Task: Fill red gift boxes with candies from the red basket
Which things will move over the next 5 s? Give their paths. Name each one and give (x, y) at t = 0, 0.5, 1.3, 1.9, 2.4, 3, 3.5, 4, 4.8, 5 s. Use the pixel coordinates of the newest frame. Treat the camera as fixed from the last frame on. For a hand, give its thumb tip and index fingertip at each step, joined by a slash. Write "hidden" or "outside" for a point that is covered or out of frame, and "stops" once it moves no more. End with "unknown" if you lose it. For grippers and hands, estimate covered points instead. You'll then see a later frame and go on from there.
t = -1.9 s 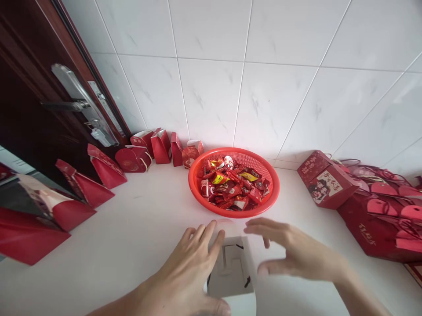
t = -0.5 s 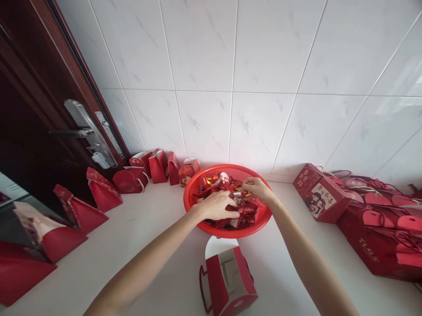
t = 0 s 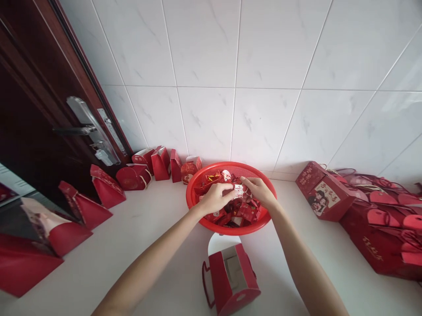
white candy packet with red hearts: (237, 190) (239, 186) (241, 191) (239, 186) (232, 185) (216, 192) (212, 198) (212, 199) (224, 186) (224, 187)
left hand: (240, 192)/(234, 199) (239, 193)/(240, 198) (239, 193)/(232, 207) (235, 188)/(224, 208) (231, 185)/(231, 202) (225, 188)/(223, 195) (220, 191)/(217, 202) (218, 190)/(218, 203) (216, 176)/(218, 188) (217, 176)/(220, 185)
right hand: (236, 177)/(242, 189) (243, 178)/(245, 186) (241, 189)/(246, 194) (237, 199)/(242, 206) (233, 207)/(234, 206) (225, 213)/(227, 220) (228, 216)/(233, 226) (228, 210)/(229, 220) (232, 198)/(235, 205) (231, 198)/(237, 208)

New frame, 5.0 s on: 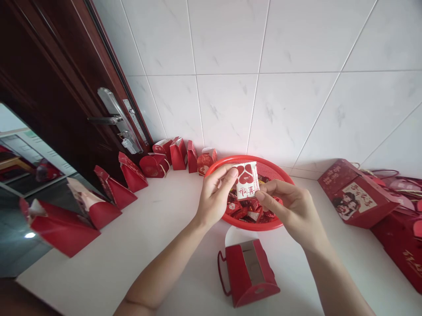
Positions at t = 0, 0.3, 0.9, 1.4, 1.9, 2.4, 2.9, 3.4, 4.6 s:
white candy packet with red hearts: (246, 180) (245, 182) (265, 182) (268, 181) (264, 183) (260, 183) (259, 183) (261, 186) (262, 186)
left hand: (240, 169)/(242, 178) (241, 168)/(244, 180) (260, 193)/(256, 168) (253, 187)/(258, 180) (258, 197)/(260, 175) (253, 189)/(256, 175) (248, 184)/(257, 178) (249, 186)/(262, 177) (249, 188)/(263, 179)
right hand: (255, 193)/(258, 203) (253, 194)/(256, 204) (271, 176)/(274, 173) (273, 185)/(275, 164) (271, 189)/(271, 173) (268, 186)/(267, 178) (268, 185)/(269, 183) (273, 182)/(272, 182) (273, 182)/(271, 179)

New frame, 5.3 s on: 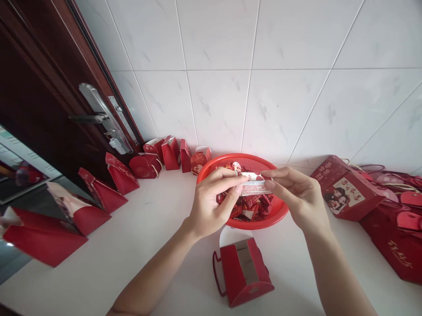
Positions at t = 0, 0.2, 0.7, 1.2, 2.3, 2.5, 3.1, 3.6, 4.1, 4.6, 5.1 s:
white candy packet with red hearts: (255, 184) (255, 184) (255, 184) (254, 184) (240, 185) (240, 184) (244, 181) (242, 184) hidden hidden hidden
left hand: (242, 187)/(255, 181) (241, 187)/(255, 181) (239, 185)/(255, 180) (239, 186)/(254, 181) (210, 194)/(220, 194) (210, 193)/(222, 189) (232, 194)/(235, 194) (220, 188)/(217, 194) (216, 189)/(225, 187) (214, 187)/(223, 183) (220, 189)/(223, 189)
right hand: (265, 183)/(263, 178) (266, 179)/(263, 177) (265, 178)/(262, 177) (267, 177)/(263, 177) (242, 182)/(245, 179) (241, 182)/(247, 180) (246, 179)/(251, 177) (245, 181)/(253, 183) (241, 186)/(245, 188) (239, 196)/(233, 199) (233, 206)/(223, 209)

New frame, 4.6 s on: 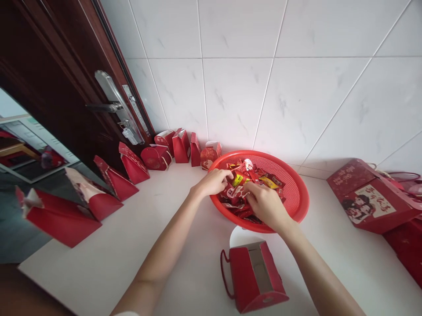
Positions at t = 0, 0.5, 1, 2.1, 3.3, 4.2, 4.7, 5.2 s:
left hand: (223, 183)/(233, 180) (230, 186)/(233, 186) (231, 203)/(234, 205) (227, 186)/(233, 187) (266, 189)/(262, 187) (247, 176)/(255, 175) (254, 175)/(241, 186) (253, 176)/(249, 187)
right hand: (250, 194)/(244, 198) (243, 205)/(232, 207) (260, 201)/(249, 204) (271, 196)/(258, 193) (266, 182)/(267, 193) (274, 183)/(267, 179) (273, 187)/(271, 183) (271, 206)/(270, 202)

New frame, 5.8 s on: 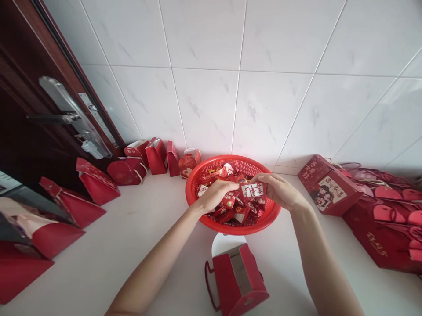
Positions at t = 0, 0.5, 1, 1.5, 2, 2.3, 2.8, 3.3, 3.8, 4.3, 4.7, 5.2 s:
red candy packet with white lettered label: (252, 190) (251, 186) (255, 195) (247, 177) (246, 191) (245, 192) (243, 196) (243, 197) (236, 183) (237, 186) (250, 173) (253, 177)
right hand: (254, 176)/(251, 183) (255, 185)/(254, 189) (254, 192)/(256, 195) (250, 194)/(252, 188) (249, 196)/(251, 197) (248, 193)/(249, 200) (248, 197)/(248, 201) (246, 195)/(247, 202) (247, 196)/(252, 203) (248, 197)/(257, 207) (257, 185)/(263, 197) (255, 193)/(258, 199)

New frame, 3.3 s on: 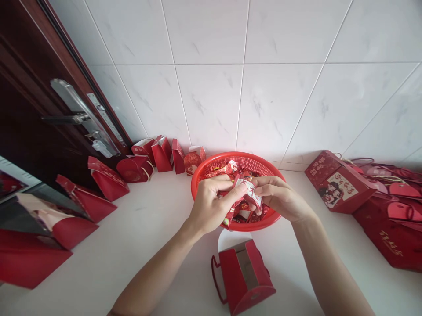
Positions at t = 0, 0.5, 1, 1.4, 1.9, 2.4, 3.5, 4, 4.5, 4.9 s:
red candy packet with white lettered label: (249, 193) (242, 179) (243, 182) (256, 169) (259, 174) (240, 176) (240, 183) stops
left hand: (246, 184)/(237, 209) (237, 176)/(217, 202) (240, 179)/(221, 205) (232, 180)/(241, 177) (234, 170)/(238, 172) (238, 170)/(236, 174) (238, 175)/(235, 180) stops
right hand: (251, 191)/(253, 198) (253, 192)/(258, 199) (254, 193)/(263, 204) (263, 181)/(269, 193) (261, 189)/(264, 195) (259, 199)/(259, 198) (262, 208)/(256, 210) (261, 197)/(259, 193) (257, 183)/(251, 181) (261, 182)/(252, 178)

